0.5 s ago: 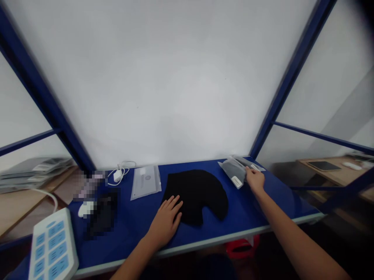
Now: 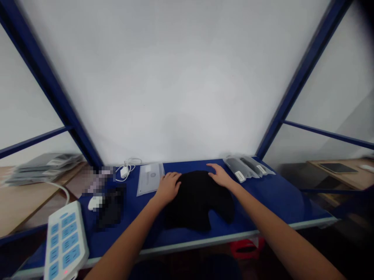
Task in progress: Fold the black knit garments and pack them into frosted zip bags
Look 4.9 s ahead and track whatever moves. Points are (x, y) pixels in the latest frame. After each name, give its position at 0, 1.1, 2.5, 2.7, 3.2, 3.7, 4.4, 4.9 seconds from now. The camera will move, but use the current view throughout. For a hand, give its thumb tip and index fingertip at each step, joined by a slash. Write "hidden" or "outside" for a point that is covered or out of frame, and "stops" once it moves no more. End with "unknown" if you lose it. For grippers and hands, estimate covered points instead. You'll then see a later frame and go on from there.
black knit balaclava: (198, 199) (195, 201) (188, 204) (193, 210) (192, 196) (190, 206) (188, 190) (180, 199)
frosted zip bag with label: (150, 178) (150, 178) (150, 178) (150, 178) (150, 178) (150, 178) (152, 177) (161, 183)
left hand: (179, 185)/(182, 180) (169, 206)/(162, 202) (177, 204)/(172, 200) (180, 206)/(179, 193) (182, 195)/(189, 190) (187, 203)/(191, 196) (167, 177)/(164, 178) (169, 182)/(170, 184)
right hand: (212, 175)/(207, 168) (177, 198)/(169, 187) unknown

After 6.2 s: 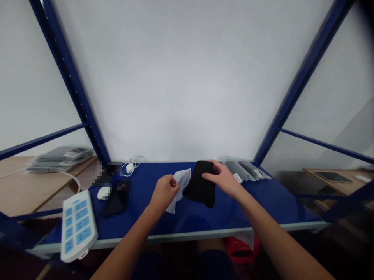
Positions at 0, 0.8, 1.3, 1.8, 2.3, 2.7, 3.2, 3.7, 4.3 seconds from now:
black knit balaclava: (201, 184) (198, 185) (190, 197) (190, 195) (187, 197) (184, 199) (190, 200) (187, 205) (184, 210)
frosted zip bag with label: (178, 187) (177, 193) (169, 197) (171, 197) (177, 186) (186, 199) (185, 208) stops
left hand: (175, 185)/(175, 187) (185, 190)/(185, 194) (185, 190)/(186, 191) (188, 188)/(192, 189) (190, 194)/(193, 188) (182, 187)/(183, 186) (190, 186)/(193, 185) (178, 202)/(181, 195) (170, 198)/(171, 196)
right hand: (203, 176)/(200, 165) (201, 181)/(203, 176) (188, 190)/(186, 188) (188, 187)/(191, 185) (190, 186)/(192, 182) (192, 200)/(191, 188) (191, 205)/(195, 178) (204, 195)/(202, 195) (203, 194)/(202, 190)

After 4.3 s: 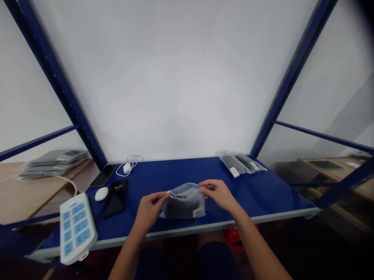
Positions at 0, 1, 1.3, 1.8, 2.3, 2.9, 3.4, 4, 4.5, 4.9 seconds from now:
black knit balaclava: (182, 205) (182, 203) (184, 200) (181, 198) (183, 201) (207, 173) (209, 164) (210, 162) (181, 173) (180, 172)
frosted zip bag with label: (183, 202) (185, 201) (185, 198) (182, 198) (183, 200) (208, 173) (212, 165) (212, 163) (183, 173) (182, 172)
left hand: (167, 195)/(168, 193) (175, 190)/(177, 187) (174, 188)/(176, 187) (168, 186)/(170, 185) (168, 189)/(170, 189) (171, 199)/(169, 190) (175, 188)/(171, 178) (172, 177)/(168, 170) (180, 182)/(178, 170) (183, 185)/(185, 180)
right hand: (200, 188)/(199, 185) (178, 190)/(176, 191) (186, 185)/(184, 186) (195, 186)/(193, 188) (199, 187)/(196, 190) (219, 176)/(222, 168) (201, 176)/(203, 166) (201, 170)/(199, 168) (194, 174)/(193, 170) (196, 178)/(192, 174)

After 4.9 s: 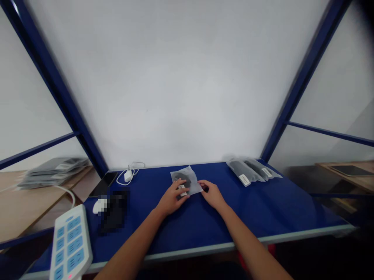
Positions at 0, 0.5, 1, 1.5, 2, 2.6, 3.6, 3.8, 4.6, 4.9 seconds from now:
black knit balaclava: (185, 181) (196, 185) (193, 183) (190, 183) (190, 182) (190, 185) (188, 186) (189, 185) (191, 191) (192, 190)
frosted zip bag with label: (186, 180) (197, 181) (192, 181) (189, 182) (189, 180) (188, 185) (185, 184) (186, 184) (174, 180) (155, 177)
left hand: (188, 197)/(190, 190) (189, 197)/(191, 186) (180, 186)/(182, 185) (177, 184)/(179, 181) (179, 185)/(180, 185) (186, 192)/(187, 186) (190, 193)/(194, 192) (190, 195)/(195, 191) (161, 177)/(160, 175) (150, 182)/(148, 171)
right hand: (202, 188)/(197, 183) (198, 186)/(193, 184) (200, 183)/(198, 182) (205, 181)/(201, 177) (202, 184)/(198, 180) (197, 190)/(195, 190) (191, 192)/(186, 182) (193, 190)/(189, 184) (198, 189)/(193, 184) (204, 192)/(193, 187)

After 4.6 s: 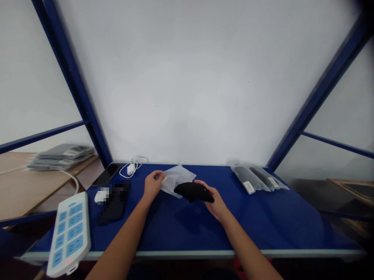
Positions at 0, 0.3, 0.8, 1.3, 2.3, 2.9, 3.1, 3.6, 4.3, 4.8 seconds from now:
black knit balaclava: (193, 192) (195, 191) (195, 192) (190, 187) (201, 187) (192, 192) (192, 193) (195, 183) (196, 194) (193, 210)
frosted zip bag with label: (177, 179) (158, 173) (158, 177) (148, 176) stops
frosted zip bag with label: (246, 179) (246, 179) (246, 179) (246, 179) (246, 179) (246, 179) (246, 179) (246, 179) (246, 179) (241, 174)
left hand: (164, 174)/(163, 172) (152, 178)/(151, 166) (165, 182)/(163, 172) (188, 189)/(188, 181) (179, 189)/(181, 186) (175, 180)/(174, 178) (178, 184)/(176, 182) (171, 179)/(172, 182) (186, 191)/(183, 180) (189, 196)/(188, 189)
right hand: (201, 191)/(196, 185) (206, 195)/(195, 188) (197, 192)/(199, 183) (196, 193)/(195, 178) (217, 183)/(216, 182) (215, 187)/(214, 179) (214, 188)/(214, 185) (229, 182)/(225, 180) (222, 180)/(224, 174) (245, 178)/(245, 175)

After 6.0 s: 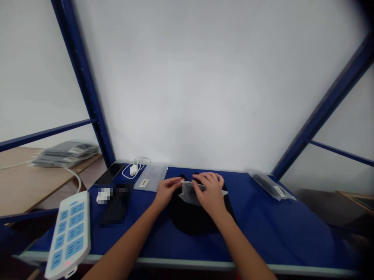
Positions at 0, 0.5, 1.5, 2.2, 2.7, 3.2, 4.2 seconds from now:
frosted zip bag with label: (194, 192) (188, 192) (191, 187) (190, 191) (156, 172) (157, 175) (155, 175)
black knit garment: (194, 192) (189, 192) (192, 186) (200, 189) (211, 184) (207, 186) (206, 191)
left hand: (182, 183)/(181, 179) (173, 178)/(165, 175) (182, 181)/(183, 178) (185, 183)/(186, 185) (154, 163)/(147, 157) (166, 176)/(163, 170) (206, 200)/(200, 181)
right hand: (195, 181)/(193, 178) (205, 179)/(203, 183) (207, 182)/(204, 187) (207, 184)/(206, 180) (220, 178)/(218, 176) (217, 180)/(212, 177) (215, 188)/(216, 181)

